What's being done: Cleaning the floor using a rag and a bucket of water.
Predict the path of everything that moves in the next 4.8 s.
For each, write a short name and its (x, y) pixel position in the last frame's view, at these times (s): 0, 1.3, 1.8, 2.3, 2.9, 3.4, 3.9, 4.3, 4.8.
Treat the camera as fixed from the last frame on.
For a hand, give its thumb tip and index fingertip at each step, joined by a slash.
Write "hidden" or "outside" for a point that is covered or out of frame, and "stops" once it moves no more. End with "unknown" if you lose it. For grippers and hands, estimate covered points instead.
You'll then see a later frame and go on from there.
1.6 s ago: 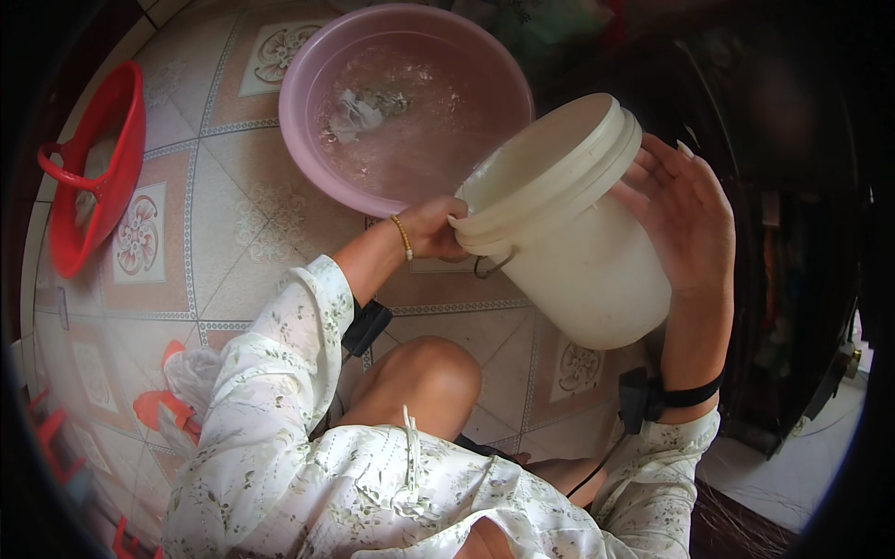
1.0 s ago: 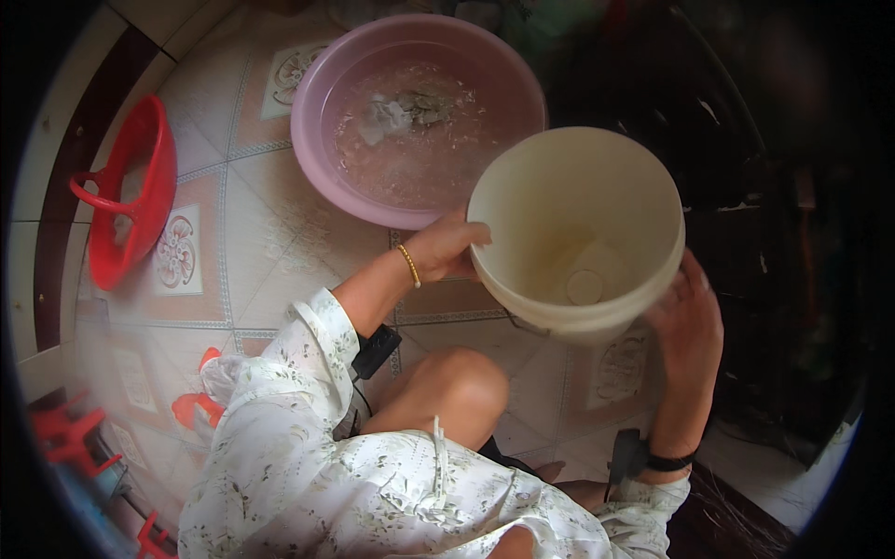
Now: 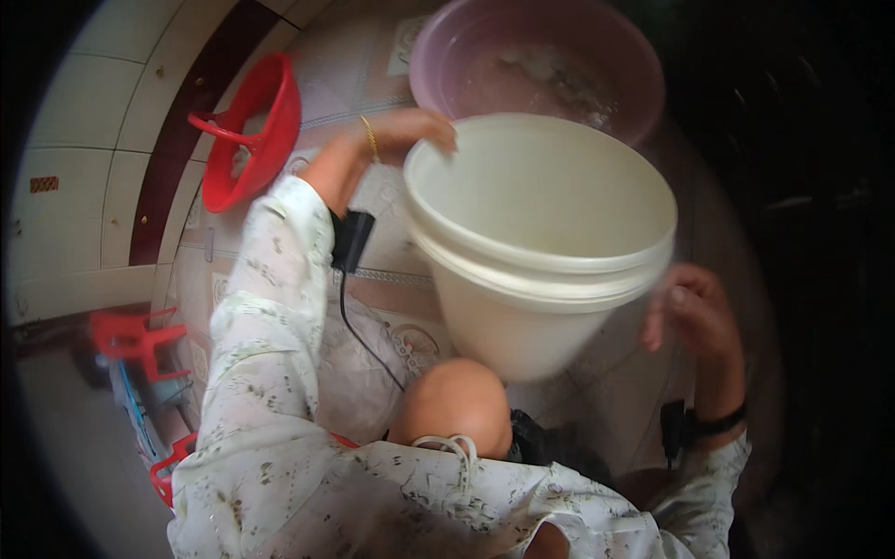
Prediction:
white plastic bucket: (538, 240) (367, 68) stops
left hand: (448, 158)/(458, 158) (400, 123)/(404, 115) (538, 316)/(546, 301) (458, 407)/(465, 396) (428, 475)/(430, 466) outside outside outside/(437, 556) outside/(533, 550)
right hand: (675, 282)/(657, 294) (709, 468)/(712, 457) outside/(648, 553) outside/(628, 557) outside outside/(562, 558) outside outside outside/(670, 555)

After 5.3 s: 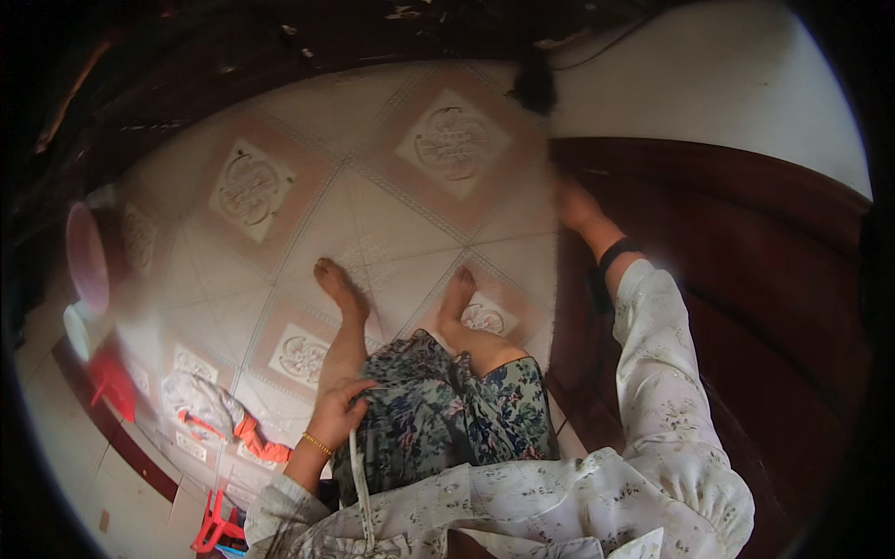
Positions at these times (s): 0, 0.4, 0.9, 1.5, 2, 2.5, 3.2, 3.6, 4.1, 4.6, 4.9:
dark cleaning rag: (533, 85) (533, 85) (527, 85) (533, 94) (507, 120) (525, 111) (387, 115) (522, 120) (382, 160) (533, 76) (533, 141)
left hand: (364, 403)/(374, 385) (334, 341)/(328, 314) (310, 260)/(301, 249) (342, 234)/(333, 228) (345, 242)/(342, 232) (348, 241)/(338, 231) (327, 256)/(316, 244) (322, 266)/(311, 251) (336, 260)/(334, 252) (330, 251)/(323, 239) (330, 238)/(323, 223)
right hand: (553, 201)/(550, 181) (543, 164)/(542, 139) (524, 97)/(524, 75) (518, 117)/(532, 89) (499, 144)/(503, 124) (529, 131)/(541, 111) (399, 117)/(388, 104) (522, 146)/(529, 126) (377, 171)/(364, 161) (529, 92)/(526, 73) (522, 172)/(531, 150)

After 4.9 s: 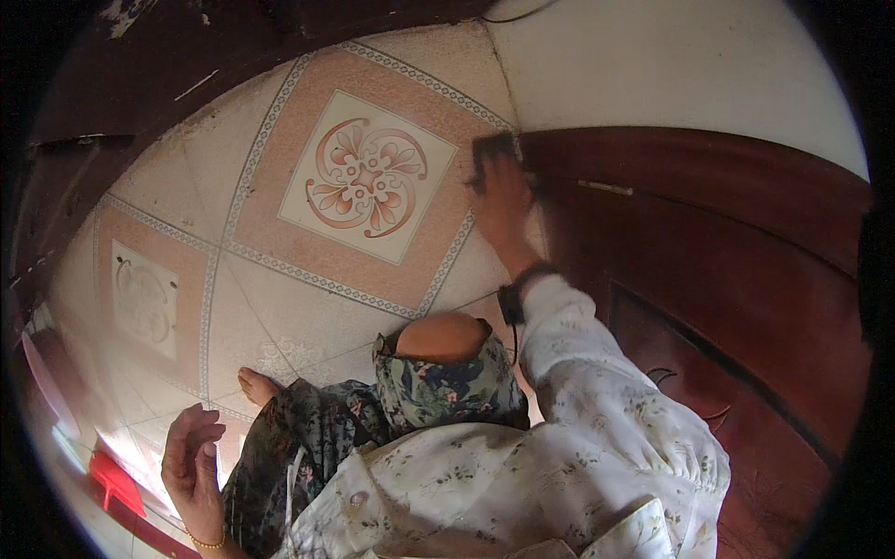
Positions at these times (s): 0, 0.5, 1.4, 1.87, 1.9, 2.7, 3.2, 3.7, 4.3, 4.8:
dark cleaning rag: (494, 155) (316, 123) (211, 114) (270, 125) (300, 114) (175, 202) (205, 132) (117, 237) (229, 168) (132, 268)
left hand: (208, 441)/(195, 409) (192, 542)/(175, 522) (170, 446)/(169, 434) (184, 269)/(176, 235) (193, 256)/(186, 218) (168, 201)/(159, 157) (223, 147)/(226, 109) (126, 247)/(118, 222) (238, 194)/(234, 171) (133, 273)/(123, 260)
right hand: (481, 192)/(491, 157) (316, 160)/(302, 128) (222, 128)/(208, 99) (298, 161)/(279, 133) (315, 163)/(301, 132) (184, 189)/(158, 182) (248, 126)/(250, 97) (131, 233)/(116, 221) (266, 182)/(231, 153) (132, 257)/(127, 253)

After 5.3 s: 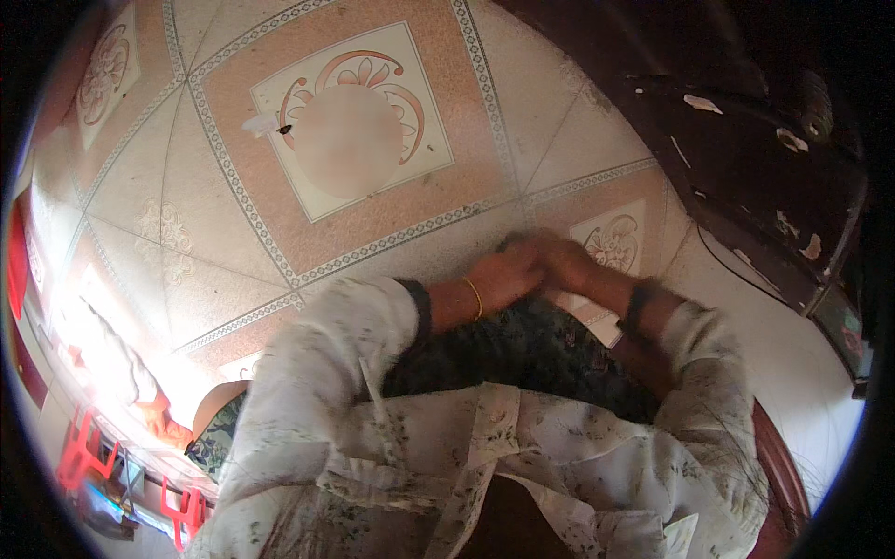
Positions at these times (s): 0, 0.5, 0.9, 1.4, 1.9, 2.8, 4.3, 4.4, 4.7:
dark cleaning rag: (520, 249) (371, 123) (360, 197) (333, 149) (520, 138) (246, 72) outside outside outside
left hand: (520, 277)/(525, 265) (356, 133)/(361, 120) (342, 239)/(362, 228) (309, 159)/(323, 141) (499, 172)/(514, 159) (261, 117)/(275, 85) (190, 175)/(163, 169) stops
right hand: (535, 272)/(526, 245) (388, 107)/(381, 93) (409, 200)/(393, 190) (368, 129)/(354, 118) (550, 139)/(542, 117) (425, 117)/(384, 72) outside outside outside

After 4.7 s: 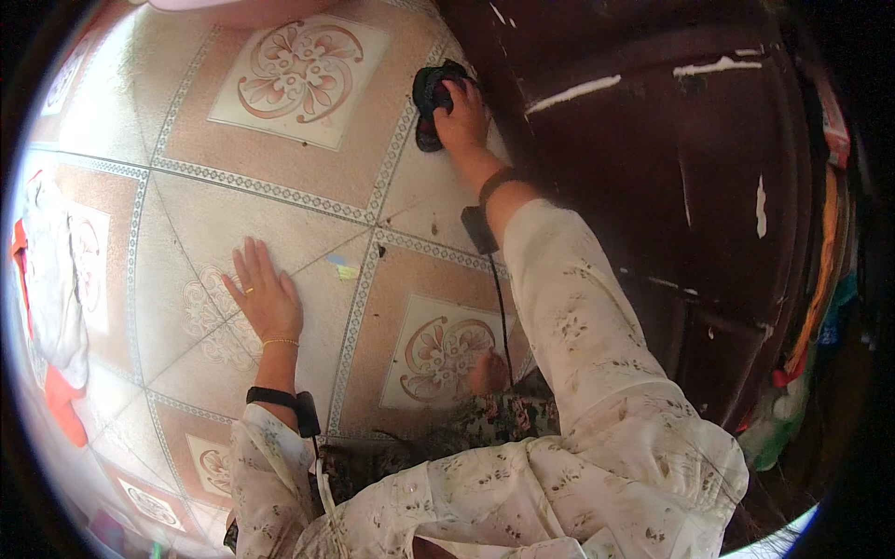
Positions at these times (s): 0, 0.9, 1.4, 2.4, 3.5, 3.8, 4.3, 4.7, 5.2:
dark cleaning rag: (436, 98) (418, 42) (372, 125) (297, 168) (434, 27) (470, 91) (475, 134) (412, 195) (470, 172)
right hand: (443, 106)/(449, 81) (409, 37)/(424, 10) (400, 137)/(365, 127) (318, 189)/(290, 191) (408, 49)/(412, 24) (450, 115)/(454, 89) (473, 146)/(471, 117) (420, 221)/(395, 203) (489, 186)/(473, 162)

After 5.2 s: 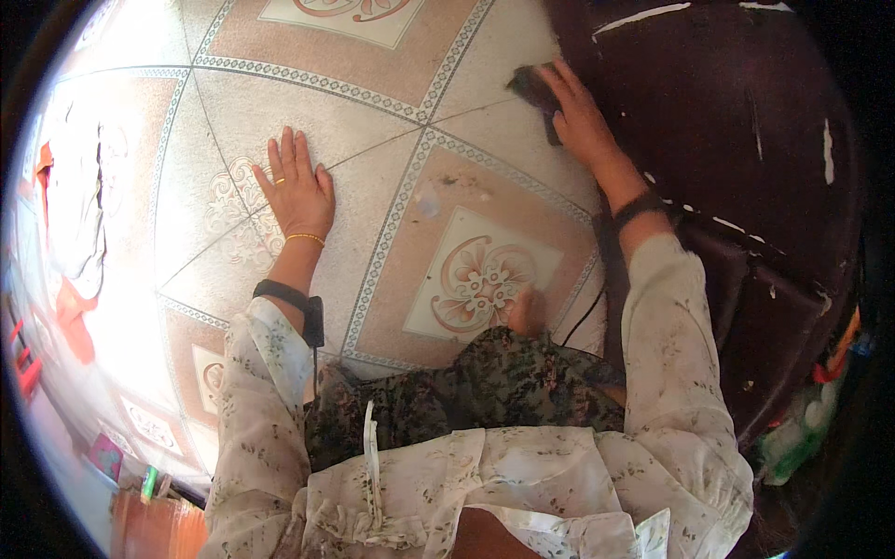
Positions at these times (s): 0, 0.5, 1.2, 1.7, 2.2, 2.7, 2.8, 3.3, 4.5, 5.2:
dark cleaning rag: (536, 94) (453, 131) (456, 175) (457, 158) (458, 168) (451, 199) (454, 199) (445, 218) (423, 281) (421, 243)
left hand: (319, 166)/(302, 133) (320, 167)/(303, 132) (403, 173)/(420, 139) (360, 158)/(364, 148) (389, 159)/(422, 129) (398, 199)/(426, 160) (401, 197)/(432, 158) (385, 220)/(414, 183) (427, 277)/(424, 252) (429, 252)/(416, 221)
right hand: (555, 112)/(540, 84) (473, 156)/(454, 127) (502, 163)/(476, 147) (544, 183)/(538, 147) (483, 182)/(470, 149) (495, 201)/(500, 164) (495, 203)/(505, 164) (511, 237)/(486, 198) (425, 278)/(431, 248) (433, 268)/(428, 231)

